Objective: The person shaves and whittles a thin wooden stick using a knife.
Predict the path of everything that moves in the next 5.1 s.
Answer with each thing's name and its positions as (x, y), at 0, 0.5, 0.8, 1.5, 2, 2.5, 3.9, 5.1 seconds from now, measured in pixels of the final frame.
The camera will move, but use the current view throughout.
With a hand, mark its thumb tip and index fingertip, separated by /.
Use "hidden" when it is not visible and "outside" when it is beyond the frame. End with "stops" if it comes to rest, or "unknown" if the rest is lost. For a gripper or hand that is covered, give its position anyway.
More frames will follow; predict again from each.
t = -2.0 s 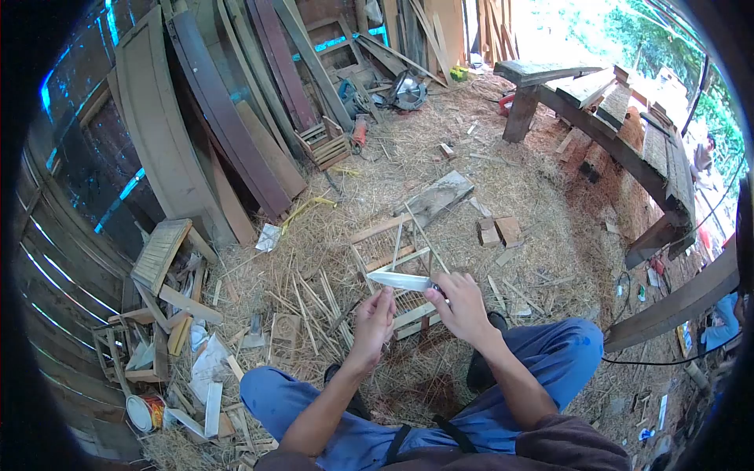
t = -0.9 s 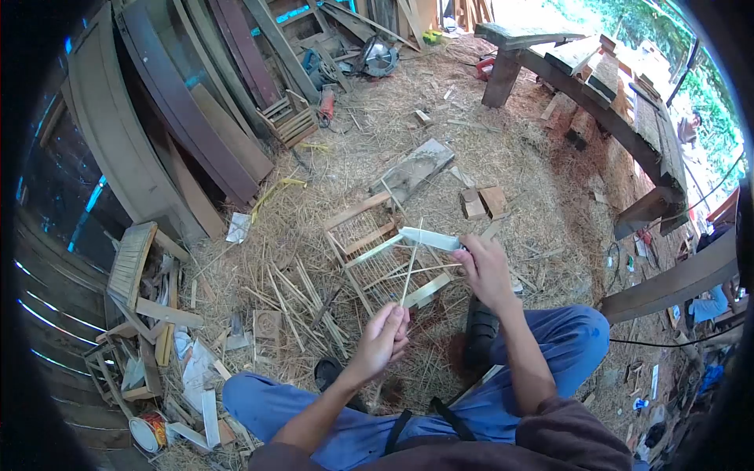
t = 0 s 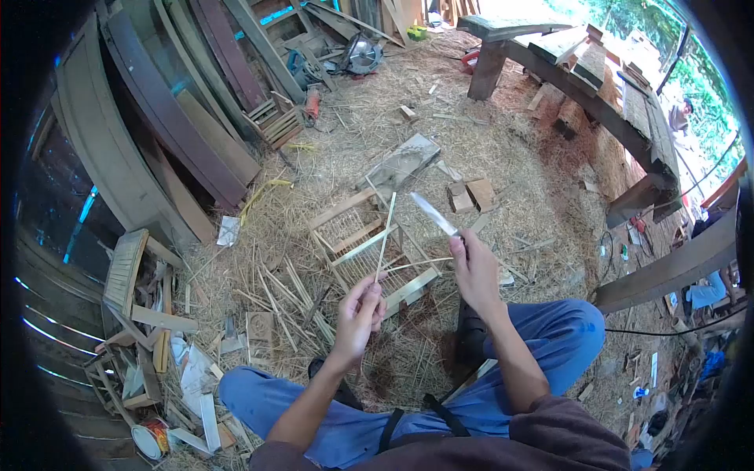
knife with steel blade and dark handle: (441, 220) (438, 268) (468, 270) (473, 243) (412, 286) (496, 214) (409, 301) (447, 232)
thin wooden stick: (384, 241) (466, 229) (486, 233) (404, 264) (426, 242) (454, 275) (439, 242) (376, 255)
left hand: (375, 286)/(385, 275) (448, 270)/(451, 282) (468, 272)/(471, 282) (398, 299)/(397, 278) (417, 287)/(422, 269) (434, 321)/(439, 303) (413, 304)/(416, 280) (357, 293)/(362, 289)
right hand: (453, 240)/(458, 243) (460, 279)/(464, 269) (484, 280)/(490, 267) (492, 259)/(492, 255) (434, 298)/(437, 287) (511, 234)/(510, 236) (423, 311)/(433, 290) (456, 250)/(462, 251)

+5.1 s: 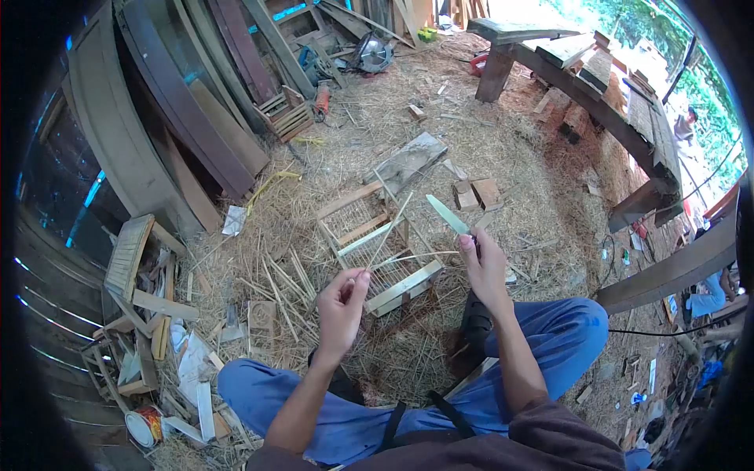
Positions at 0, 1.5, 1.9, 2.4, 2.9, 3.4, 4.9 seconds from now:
knife with steel blade and dark handle: (454, 220) (388, 240) (329, 295) (302, 336) (419, 184) (352, 309) (381, 281)
thin wooden stick: (385, 238) (328, 185) (335, 198) (283, 276) (322, 295) (342, 241) (324, 277)
left hand: (364, 274)/(369, 272) (345, 260)/(359, 253) (328, 300)/(339, 306) (303, 350)/(318, 356) (348, 378)/(360, 376) (339, 333)/(347, 314) (329, 353)/(330, 329)
right hand: (462, 237)/(467, 240) (387, 267)/(378, 271) (353, 304)/(355, 286) (326, 343)/(334, 319) (434, 212)/(443, 208) (376, 324)/(383, 310) (398, 295)/(411, 284)

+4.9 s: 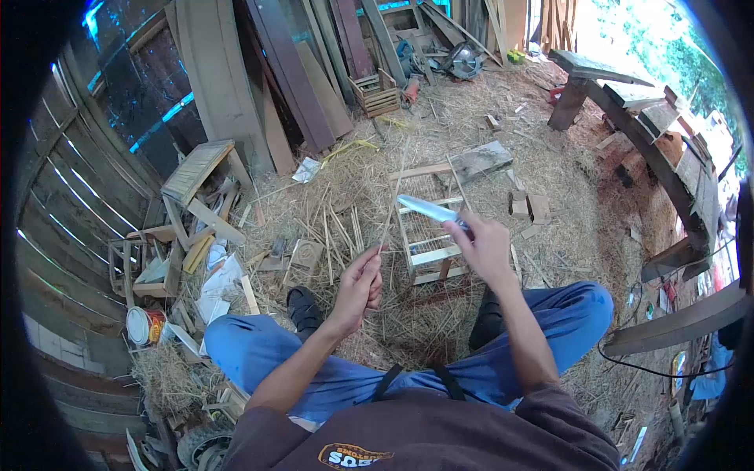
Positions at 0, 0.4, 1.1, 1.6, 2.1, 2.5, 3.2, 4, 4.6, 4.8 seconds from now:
knife with steel blade and dark handle: (438, 213) (443, 193) (406, 242) (497, 176) (397, 241) (393, 249) (402, 246) (438, 213) (397, 257) (403, 251)
thin wooden stick: (395, 198) (397, 175) (425, 178) (411, 193) (421, 179) (426, 180) (423, 181) (390, 192) (419, 186) (420, 186)
left hand: (377, 260)/(383, 246) (382, 240)/(383, 220) (402, 252)/(403, 259) (387, 267)/(397, 250) (392, 248)/(400, 233) (400, 253)/(405, 233) (401, 252)/(408, 234) (382, 250)/(391, 241) (400, 263)/(407, 243) (401, 259)/(408, 241)
right hand: (449, 227)/(460, 225) (449, 214)/(455, 215) (420, 249)/(430, 234) (507, 194)/(511, 194) (414, 250)/(422, 244) (411, 259)/(417, 243) (417, 254)/(428, 241) (448, 225)/(457, 222) (415, 266)/(423, 253) (419, 261)/(430, 247)

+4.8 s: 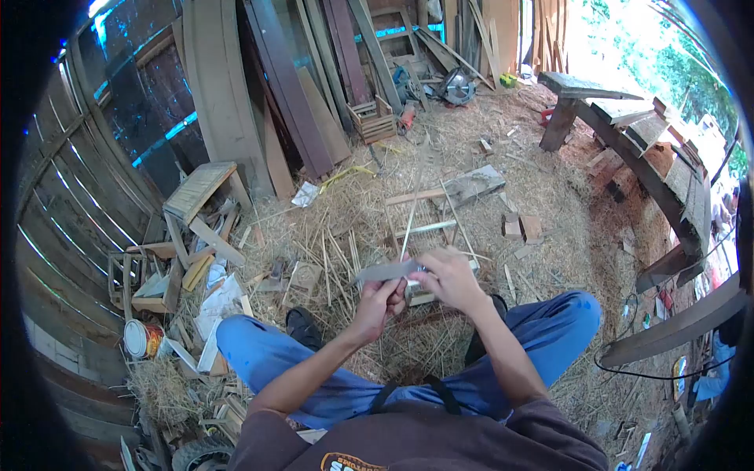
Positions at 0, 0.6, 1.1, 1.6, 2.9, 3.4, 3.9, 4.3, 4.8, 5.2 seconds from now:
knife with steel blade and dark handle: (398, 270) (423, 242) (391, 269) (465, 206) (448, 221) (409, 256) (435, 236) (413, 251) (414, 262) (482, 214)
thin wooden stick: (413, 210) (419, 209) (424, 203) (431, 232) (427, 214) (431, 217) (432, 228) (414, 229) (427, 241) (387, 234)
left hand: (396, 278)/(403, 260) (396, 283)/(402, 268) (396, 276)/(403, 275) (406, 296)/(413, 276) (404, 278)/(412, 262) (399, 282)/(409, 273) (399, 289)/(412, 285) (397, 278)/(408, 275) (404, 287)/(417, 285) (371, 285)/(381, 285)
right hand: (414, 278)/(424, 266) (441, 252)/(449, 248) (406, 280)/(413, 263) (475, 220)/(481, 223) (451, 237)/(464, 233) (431, 253)/(446, 249) (443, 250)/(457, 247) (422, 264)/(435, 259) (425, 270)/(439, 259) (492, 229)/(503, 230)

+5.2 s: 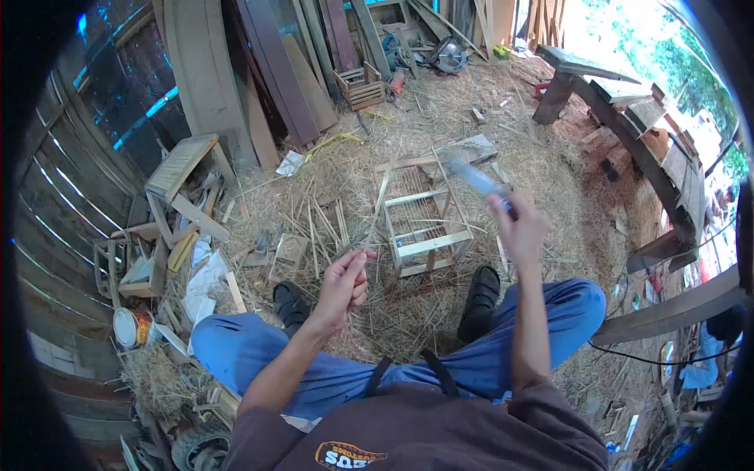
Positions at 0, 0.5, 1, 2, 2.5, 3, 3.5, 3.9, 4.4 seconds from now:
knife with steel blade and dark handle: (482, 183) (392, 235) (427, 212) (383, 240) (421, 218) (421, 209) (422, 200) (414, 203) (410, 213)
thin wooden stick: (379, 203) (395, 197) (413, 210) (403, 199) (415, 205) (404, 210) (415, 211) stops
left hand: (362, 258)/(373, 258) (380, 245)/(388, 248) (395, 263)/(403, 267) (386, 252)/(391, 257) (394, 259)/(400, 268) (387, 254)/(402, 253) (394, 255)/(410, 256) (391, 253)/(405, 256) (391, 255)/(401, 264)
right hand: (492, 199)/(504, 201) (406, 247)/(418, 234) (434, 224)/(448, 213) (396, 253)/(409, 241) (428, 230)/(444, 217) (432, 222)/(443, 218) (434, 215)/(449, 215) (424, 217)/(430, 226) (419, 228)/(431, 226)

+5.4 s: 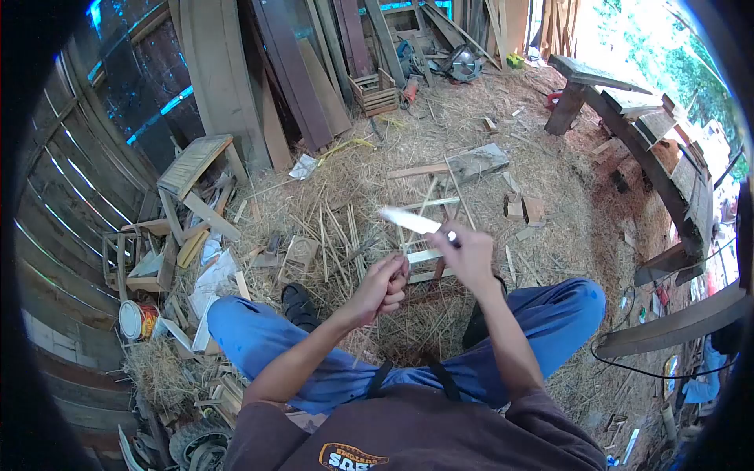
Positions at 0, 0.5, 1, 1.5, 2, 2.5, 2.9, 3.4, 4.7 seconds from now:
knife with steel blade and dark handle: (419, 224) (431, 221) (436, 204) (439, 208) (488, 175) (432, 210) (429, 208) (404, 249) (424, 222)
thin wooden stick: (421, 214) (421, 215) (418, 215) (433, 220) (435, 229) (422, 212) (412, 208) (409, 222) (429, 220)
left hand: (400, 257)/(404, 271) (403, 263)/(407, 273) (398, 262)/(403, 272) (407, 261)/(412, 270) (407, 272)/(410, 283) (398, 261)/(402, 273) (396, 255)/(399, 269) (394, 259)/(396, 271) (403, 262)/(402, 275)
right hand: (427, 239)/(441, 237) (437, 232)/(451, 227) (447, 212)/(454, 232) (450, 218)/(464, 219) (495, 189)/(501, 198) (435, 229)/(445, 227) (433, 227)/(449, 227) (420, 251)/(432, 243) (431, 235)/(446, 233)

